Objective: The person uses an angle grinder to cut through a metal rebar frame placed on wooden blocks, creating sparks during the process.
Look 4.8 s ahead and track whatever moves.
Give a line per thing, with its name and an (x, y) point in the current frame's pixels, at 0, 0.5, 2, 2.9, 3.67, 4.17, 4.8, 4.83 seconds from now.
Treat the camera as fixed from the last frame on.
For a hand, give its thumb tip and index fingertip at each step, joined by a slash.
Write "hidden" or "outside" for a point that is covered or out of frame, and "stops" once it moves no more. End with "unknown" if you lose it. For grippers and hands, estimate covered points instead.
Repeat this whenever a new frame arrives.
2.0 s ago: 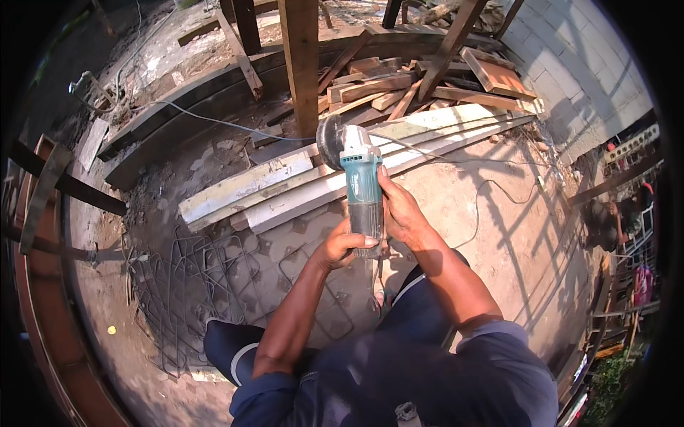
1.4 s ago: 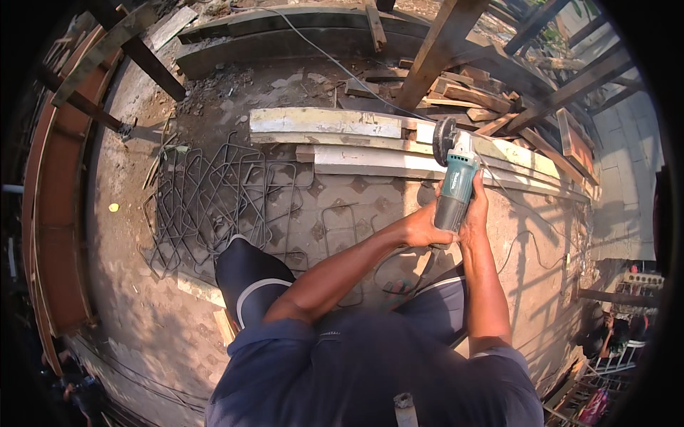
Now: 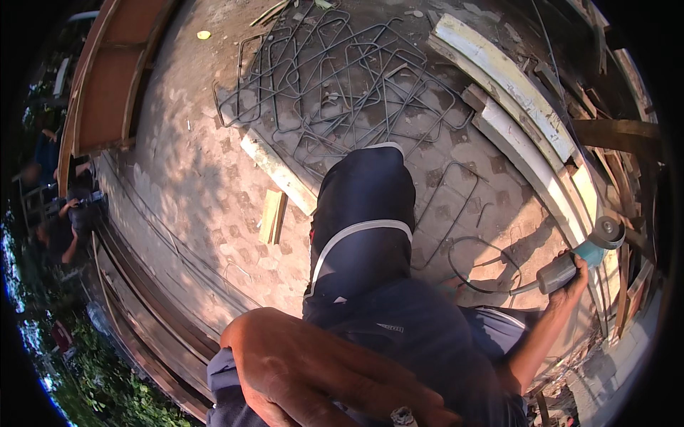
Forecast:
teal angle grinder: (586, 254) (596, 263) (594, 297) (600, 269) (589, 233) (582, 199) (555, 161) (554, 161)
bent rectangular rebar frame: hidden hidden hidden (288, 77) (500, 151) (506, 161) (500, 163) (499, 163)
cigarette: (403, 417) (256, 163) hidden hidden hidden hidden hidden hidden
left hand: outside (268, 156)/(266, 148) (306, 77)/(293, 68) (274, 48)/(280, 60) (459, 179)/(457, 185) (480, 226)/(474, 206) stops
right hand: (577, 256)/(570, 250) (591, 259)/(582, 257) (592, 291)/(584, 287) (595, 265)/(589, 260) (581, 231)/(585, 230) (572, 200)/(582, 199) (544, 169)/(560, 173) (544, 169)/(560, 173)

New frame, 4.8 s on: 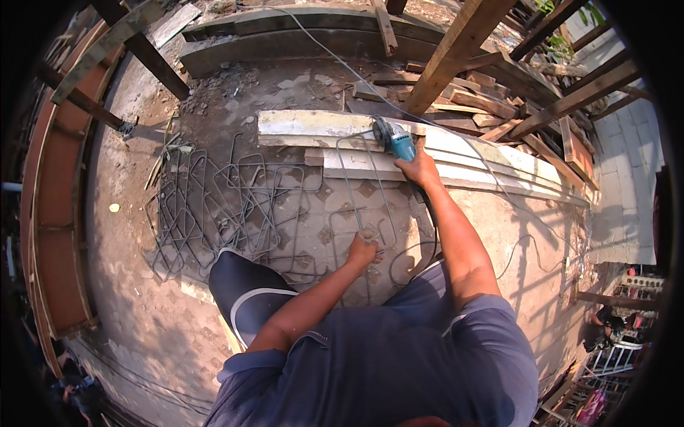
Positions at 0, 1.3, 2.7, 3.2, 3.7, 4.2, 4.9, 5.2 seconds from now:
left hand: (383, 244)/(370, 235) (380, 250)/(369, 240) (365, 214)/(376, 233) (365, 215)/(376, 232) (363, 214)/(371, 232) (359, 215)/(366, 232) stops

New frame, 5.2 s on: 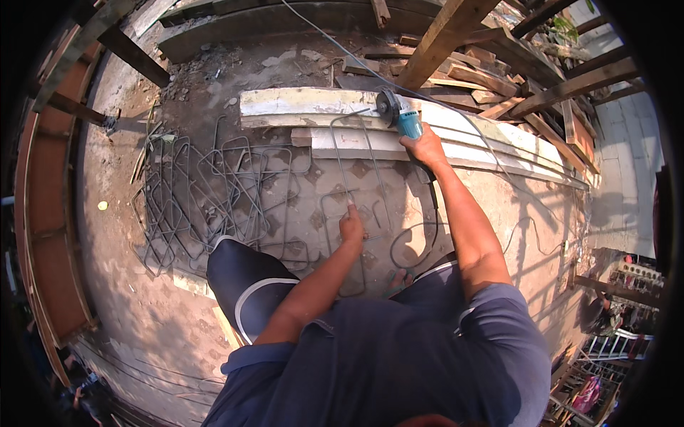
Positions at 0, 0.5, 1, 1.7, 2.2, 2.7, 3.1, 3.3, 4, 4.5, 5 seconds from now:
teal angle grinder: (408, 126) (457, 112) (479, 114) (492, 114) (488, 110) (486, 108) (484, 107) (485, 103) (502, 121) (498, 130) (493, 134)
bent rectangular rebar frame: (358, 169) (352, 156) (350, 196) (330, 238) (341, 245) stops
bent rectangular rebar frame: hidden hidden hidden hidden hidden (235, 199) (221, 199) (222, 187) (347, 172) (339, 201) (345, 196)
left hand: (346, 199)/(358, 218) (335, 179)/(334, 190) (321, 215)/(323, 233) (317, 255)/(325, 269) (262, 217)/(253, 218) (238, 227)/(232, 227) (228, 218)/(225, 219) (199, 198)/(213, 194) (333, 127)/(341, 143) (341, 201)/(327, 205) (368, 230)/(360, 242)
right hand: (403, 138)/(418, 127) (447, 119)/(459, 114) (471, 117)/(478, 114) (484, 113)/(483, 113) (479, 112)/(479, 112) (475, 109)/(474, 109) (474, 106)/(473, 107) (474, 104)/(471, 109) (493, 122)/(493, 121) (490, 135)/(491, 132) (484, 140)/(485, 138)

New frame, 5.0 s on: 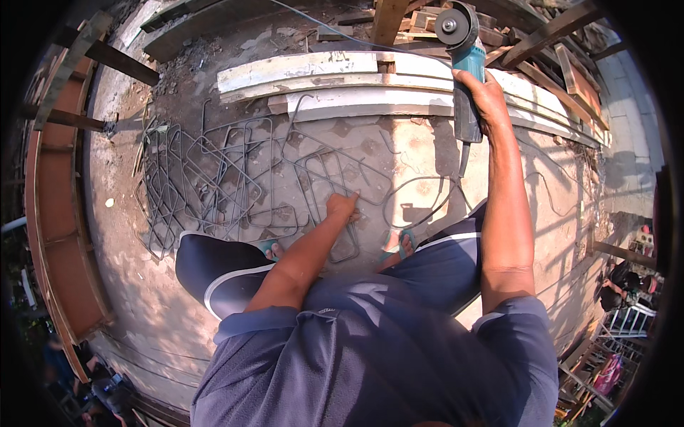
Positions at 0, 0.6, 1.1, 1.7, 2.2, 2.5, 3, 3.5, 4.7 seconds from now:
teal angle grinder: (467, 67) (463, 65) (446, 57) (434, 57) (386, 81) (361, 84) (351, 80) stops
bent rectangular rebar frame: (333, 160) (316, 159) (288, 159) (310, 132) (319, 128) (315, 130) stops
left hand: (360, 192)/(354, 207) (338, 190)/(343, 192) (309, 209)/(303, 200) (331, 188)/(325, 181) (308, 158)/(318, 174) (308, 159)/(319, 173) (309, 161)/(319, 170) (309, 161)/(319, 171) (309, 163)/(320, 178)
right hand: (456, 73)/(461, 75) (454, 70)/(457, 72) (434, 62)/(439, 64) (423, 62)/(429, 64) (377, 95)/(396, 84) (355, 98)/(378, 85) (344, 93)/(364, 82) stops

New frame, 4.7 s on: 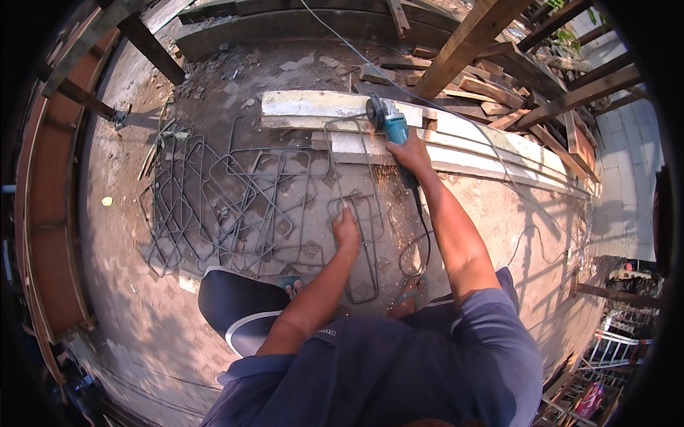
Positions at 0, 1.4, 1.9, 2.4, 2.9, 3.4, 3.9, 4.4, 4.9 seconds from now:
teal angle grinder: (395, 131) (394, 131) (394, 131) (399, 136) (471, 157) (495, 194) (485, 186) (457, 163) (448, 157)
bent rectangular rebar frame: (353, 176) (351, 174) (352, 175) (349, 175) (368, 169) (403, 187) (360, 137) (137, 249) (191, 339)
left hand: (343, 203)/(351, 219) (342, 203)/(350, 221) (342, 205)/(353, 220) (340, 203)/(349, 222) (343, 204)/(346, 226) (365, 209)/(365, 232) (333, 172)/(338, 199) (161, 273)/(174, 280) (201, 360)/(208, 360)
right hand: (388, 144)/(407, 131) (387, 146)/(407, 134) (387, 145)/(409, 133) (391, 146)/(408, 137) (462, 161)/(471, 159) (487, 194)/(491, 194) (478, 186)/(481, 185) (448, 167)/(452, 166) (439, 161)/(440, 162)

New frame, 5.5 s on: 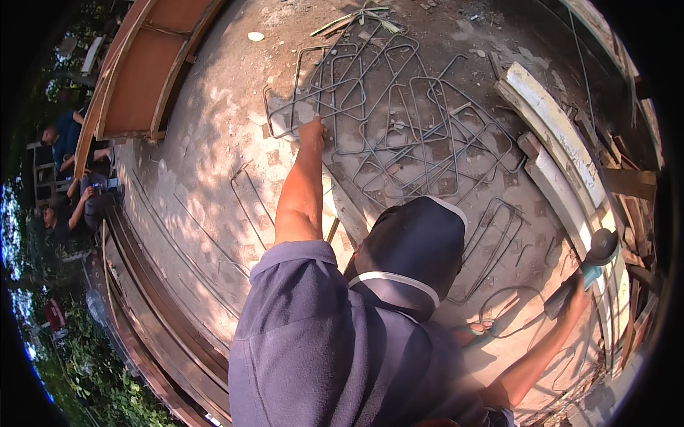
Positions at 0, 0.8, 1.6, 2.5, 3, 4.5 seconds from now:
teal angle grinder: (586, 274) (577, 280) (586, 289) (578, 277) (590, 259) (599, 243)
bent rectangular rebar frame: (314, 107) (345, 52) (541, 183) (547, 199) stops
left hand: (321, 114)/(324, 124) (367, 51)/(373, 38) (525, 203)/(525, 205) (530, 222)/(530, 239) (526, 219)/(525, 241) (530, 267)/(531, 260)
right hand: (582, 275)/(581, 273) (571, 281)/(575, 282) (582, 286)/(583, 286) (573, 277)/(576, 277) (582, 261)/(591, 261) (592, 247)/(600, 244)

